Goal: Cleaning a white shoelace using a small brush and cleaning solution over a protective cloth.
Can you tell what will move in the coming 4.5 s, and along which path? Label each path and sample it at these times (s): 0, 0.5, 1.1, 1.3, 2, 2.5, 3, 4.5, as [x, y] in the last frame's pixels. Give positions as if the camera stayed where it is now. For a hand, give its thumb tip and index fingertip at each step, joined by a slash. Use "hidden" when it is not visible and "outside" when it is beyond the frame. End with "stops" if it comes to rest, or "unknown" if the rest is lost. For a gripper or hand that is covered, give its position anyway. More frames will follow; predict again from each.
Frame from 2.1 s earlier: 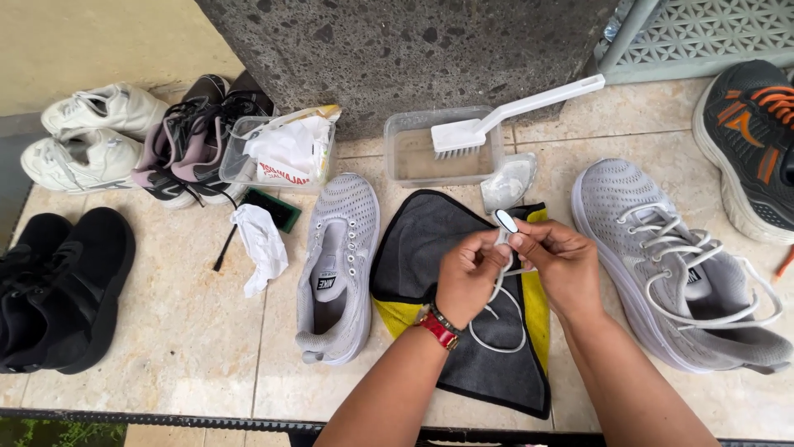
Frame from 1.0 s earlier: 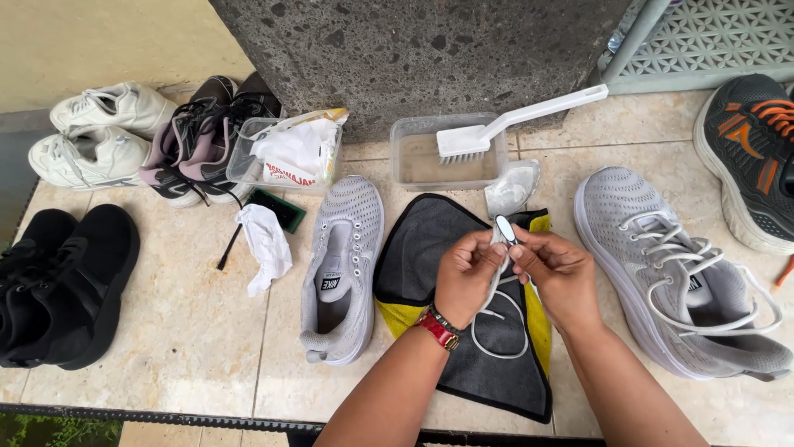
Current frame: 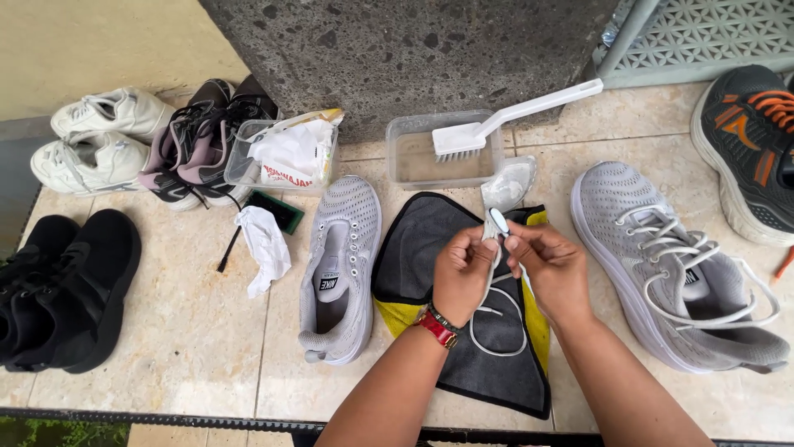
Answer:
white shoelace: [491, 276] [492, 277] [487, 280] [496, 284] [464, 295] [465, 300] [479, 304] [476, 286]
small black and white toothbrush: [505, 232] [503, 230] [503, 231] [501, 230] [527, 204] [519, 191] stops
left hand: [487, 237]/[491, 226] [488, 236]/[490, 225] [482, 238]/[488, 230] [496, 244]/[500, 236] [444, 225]/[445, 216] [451, 230]/[451, 217] [501, 254]/[500, 236] [492, 251]/[491, 244]
right hand: [507, 242]/[506, 227] [506, 238]/[506, 224] [506, 239]/[506, 225] [507, 239]/[508, 224] [527, 176]/[531, 167] [528, 218]/[543, 217] [565, 248]/[572, 241] [514, 241]/[515, 247]

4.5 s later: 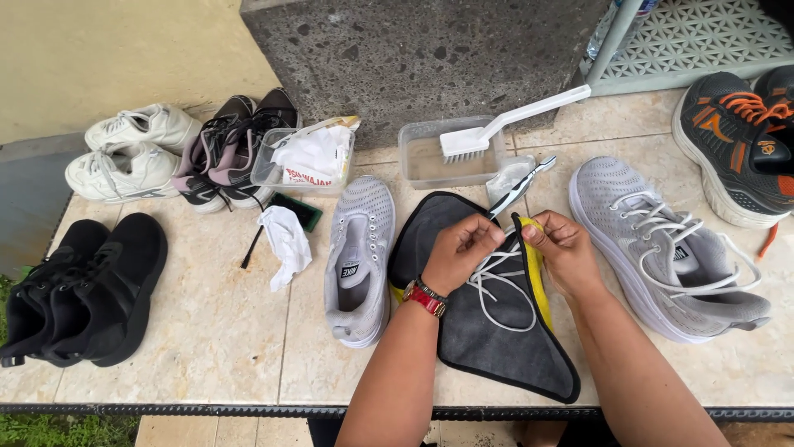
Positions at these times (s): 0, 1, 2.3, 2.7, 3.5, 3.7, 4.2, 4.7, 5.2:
white shoelace: [486, 269] [504, 260] [518, 270] [500, 262] [503, 271] [496, 270] stops
gray and yellow cloth: [484, 300] [492, 293] [505, 286] [493, 288] [497, 290] [495, 292] stops
left hand: [499, 235]/[498, 230] [499, 238]/[499, 220] [499, 268]/[503, 261] [502, 227]/[503, 219] [505, 235]/[507, 209] [507, 237]/[499, 229] [516, 246]/[503, 221] [502, 224]/[496, 214] [505, 227]/[503, 221]
right hand: [519, 226]/[520, 232] [547, 222]/[547, 230] [586, 211]/[588, 230] [533, 228]/[525, 239] [508, 240]/[507, 246] [504, 248]/[509, 253] [517, 231]/[517, 227] [513, 233]/[513, 230] [514, 234]/[510, 232]

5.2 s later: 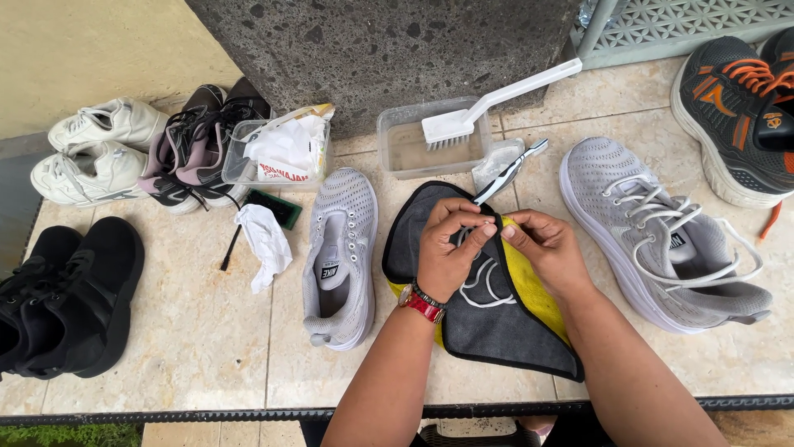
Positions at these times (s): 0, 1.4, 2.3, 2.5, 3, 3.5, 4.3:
white shoelace: [483, 273] [488, 280] [483, 279] [484, 279] [487, 283] [472, 260] [488, 282]
left hand: [492, 223]/[489, 216] [505, 244]/[504, 226] [494, 224]/[488, 205] [499, 227]/[495, 218] [490, 224]/[491, 226] [433, 206]/[436, 208] [507, 220]/[507, 217]
right hand: [502, 227]/[498, 225] [505, 231]/[511, 232] [505, 223]/[501, 222] [505, 226]/[503, 224] [508, 230]/[508, 241] [507, 242]/[508, 251] [505, 225]/[503, 235]

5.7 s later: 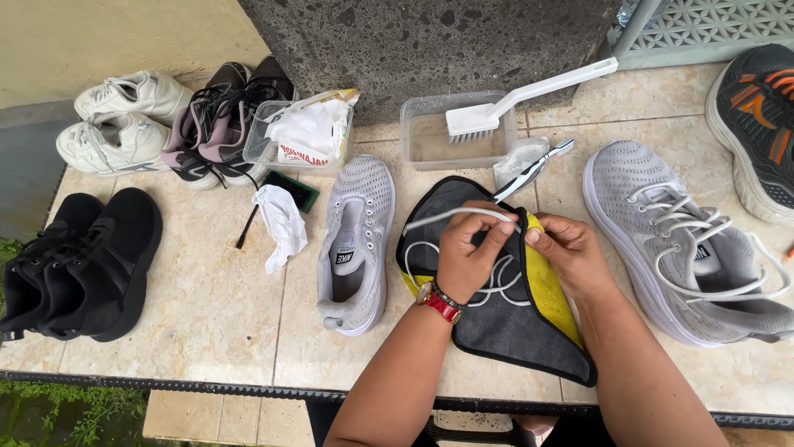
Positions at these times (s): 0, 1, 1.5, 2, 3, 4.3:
white shoelace: [481, 212] [513, 225] [505, 215] [507, 254] [501, 231] [507, 228]
gray and yellow cloth: [496, 286] [498, 284] [502, 303] [497, 283] stops
left hand: [513, 222]/[510, 222] [513, 237]/[512, 198] [521, 260]/[525, 195] [501, 216]/[506, 201] [473, 203]/[477, 198] [509, 228]/[511, 217]
right hand: [523, 233]/[520, 238] [549, 215]/[543, 223] [523, 228]/[525, 237] [544, 215]/[527, 223] [524, 249]/[537, 265] [537, 232]/[533, 250]

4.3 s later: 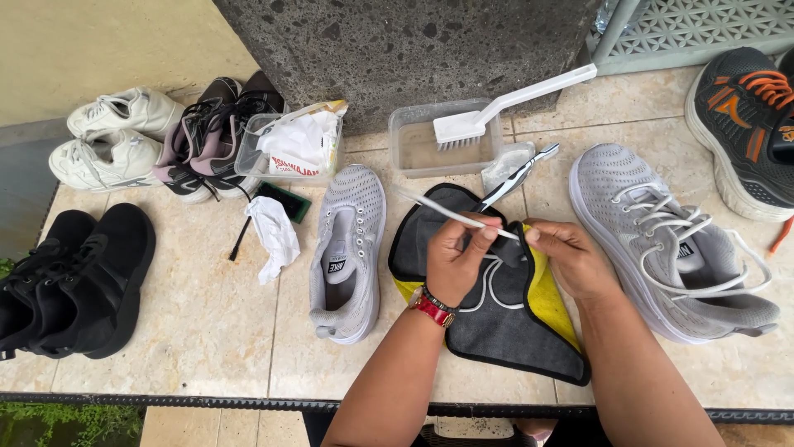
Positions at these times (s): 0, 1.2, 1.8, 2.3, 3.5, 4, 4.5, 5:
white shoelace: [494, 231] [469, 230] [465, 218] [484, 197] [487, 217] [495, 221] [497, 207] [477, 219]
gray and yellow cloth: [491, 286] [488, 289] [487, 285] [489, 285] [490, 288] [493, 286] [501, 306] [487, 284]
left hand: [496, 230]/[498, 220] [493, 219]/[497, 220] [466, 212]/[476, 226] [508, 234]/[490, 199] [495, 231]/[467, 183] [501, 232]/[484, 198] [508, 264]/[505, 196] [469, 212]/[473, 199]
right hand: [524, 234]/[521, 252] [516, 243]/[517, 256] [516, 246]/[521, 258] [525, 222]/[505, 227] [524, 224]/[526, 225] [548, 208]/[548, 210] [506, 239]/[513, 216] [510, 228]/[502, 227]

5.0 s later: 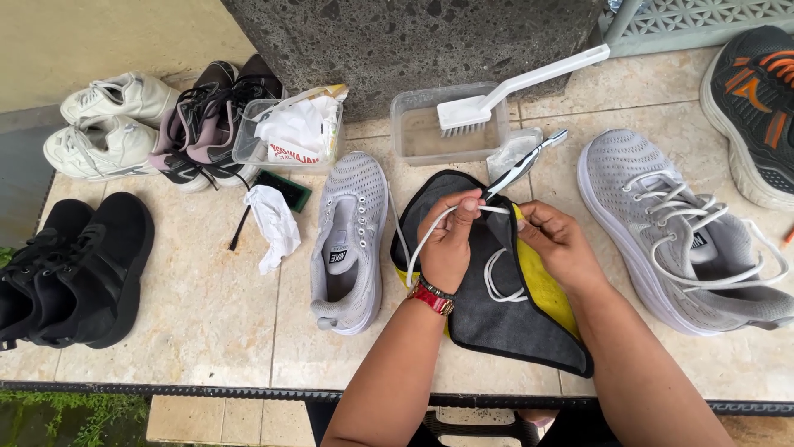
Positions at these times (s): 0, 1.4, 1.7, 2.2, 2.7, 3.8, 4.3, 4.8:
white shoelace: [481, 209] [489, 222] [490, 218] [488, 222] [479, 223] [477, 204] [472, 214] [482, 228]
left hand: [474, 201]/[478, 188] [507, 218]/[500, 199] [507, 222]/[498, 199] [526, 232]/[495, 237] [503, 214]/[500, 215] [467, 203]/[460, 187] [459, 196]/[456, 183] [517, 226]/[508, 215]
right hand: [515, 218]/[507, 217] [519, 224]/[518, 219] [530, 212]/[519, 221] [524, 215]/[519, 224] [522, 221]/[520, 235] [512, 238]/[511, 242] [528, 218]/[521, 220] [514, 232]/[510, 234]

